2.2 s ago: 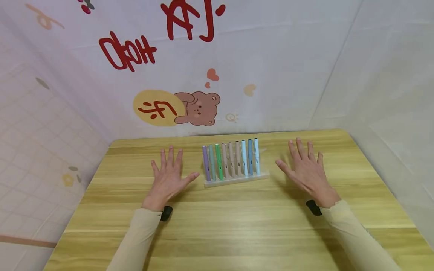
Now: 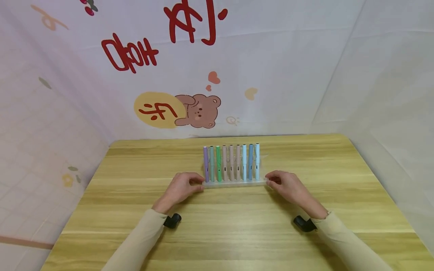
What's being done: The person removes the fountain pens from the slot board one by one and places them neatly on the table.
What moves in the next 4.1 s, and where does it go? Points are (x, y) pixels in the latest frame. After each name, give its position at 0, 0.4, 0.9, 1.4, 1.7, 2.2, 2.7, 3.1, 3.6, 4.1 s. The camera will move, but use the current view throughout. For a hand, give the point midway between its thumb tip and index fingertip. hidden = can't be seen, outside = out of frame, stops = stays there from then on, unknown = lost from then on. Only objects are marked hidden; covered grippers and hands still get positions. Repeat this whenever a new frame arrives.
light blue fountain pen: (258, 162) (258, 162) (258, 162) (257, 163) (258, 162) (262, 158) (269, 157) (276, 157) (282, 159) (284, 162)
right hand: (267, 182) (268, 173) (259, 168) (259, 169) (260, 168) (264, 163) (269, 162) (276, 162) (283, 163) (286, 165)

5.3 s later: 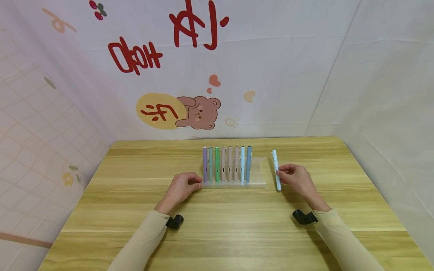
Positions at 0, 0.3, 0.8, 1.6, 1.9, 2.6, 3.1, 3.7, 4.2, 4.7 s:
right hand: (279, 172) (277, 174) (276, 176) (274, 178) (274, 178) (274, 178) (278, 169) (266, 168) (254, 171) (249, 172)

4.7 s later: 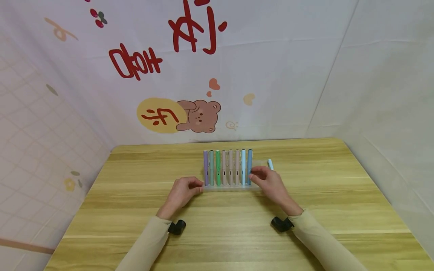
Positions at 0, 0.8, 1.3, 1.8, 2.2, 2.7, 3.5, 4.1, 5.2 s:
darker blue fountain pen: (250, 167) (250, 165) (258, 161) (270, 159) (277, 158) (282, 163) (284, 167) (282, 171) (280, 170)
right hand: (250, 174) (250, 172) (257, 168) (269, 164) (276, 165) (282, 169) (285, 172) (284, 175) (281, 175)

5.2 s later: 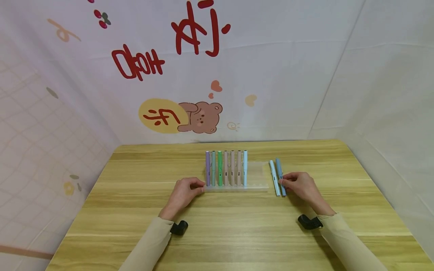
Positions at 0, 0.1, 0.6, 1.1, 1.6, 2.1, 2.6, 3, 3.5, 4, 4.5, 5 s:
right hand: (282, 182) (282, 182) (281, 183) (281, 184) (280, 184) (281, 184) (284, 182) (288, 179) (279, 175) (267, 175) (257, 176) (250, 176)

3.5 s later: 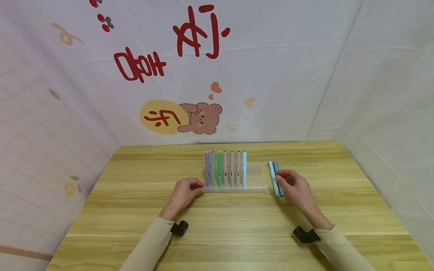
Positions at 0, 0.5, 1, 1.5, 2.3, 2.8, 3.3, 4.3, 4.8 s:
light blue fountain pen: (245, 169) (245, 169) (245, 169) (245, 169) (244, 168) (244, 168) (245, 166) (259, 166) (267, 164)
right hand: (278, 175) (266, 175) (257, 176) (249, 175) (245, 174) (245, 175) (244, 173) (259, 172) (267, 169)

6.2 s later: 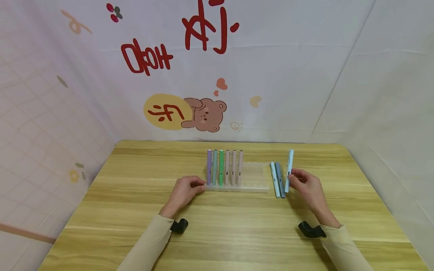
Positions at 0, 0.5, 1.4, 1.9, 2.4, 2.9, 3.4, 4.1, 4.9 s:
light blue fountain pen: (290, 171) (289, 173) (289, 178) stops
right hand: (291, 174) (292, 176) (291, 180) (289, 182) (290, 183) (290, 184) (290, 184) (290, 184) (291, 172)

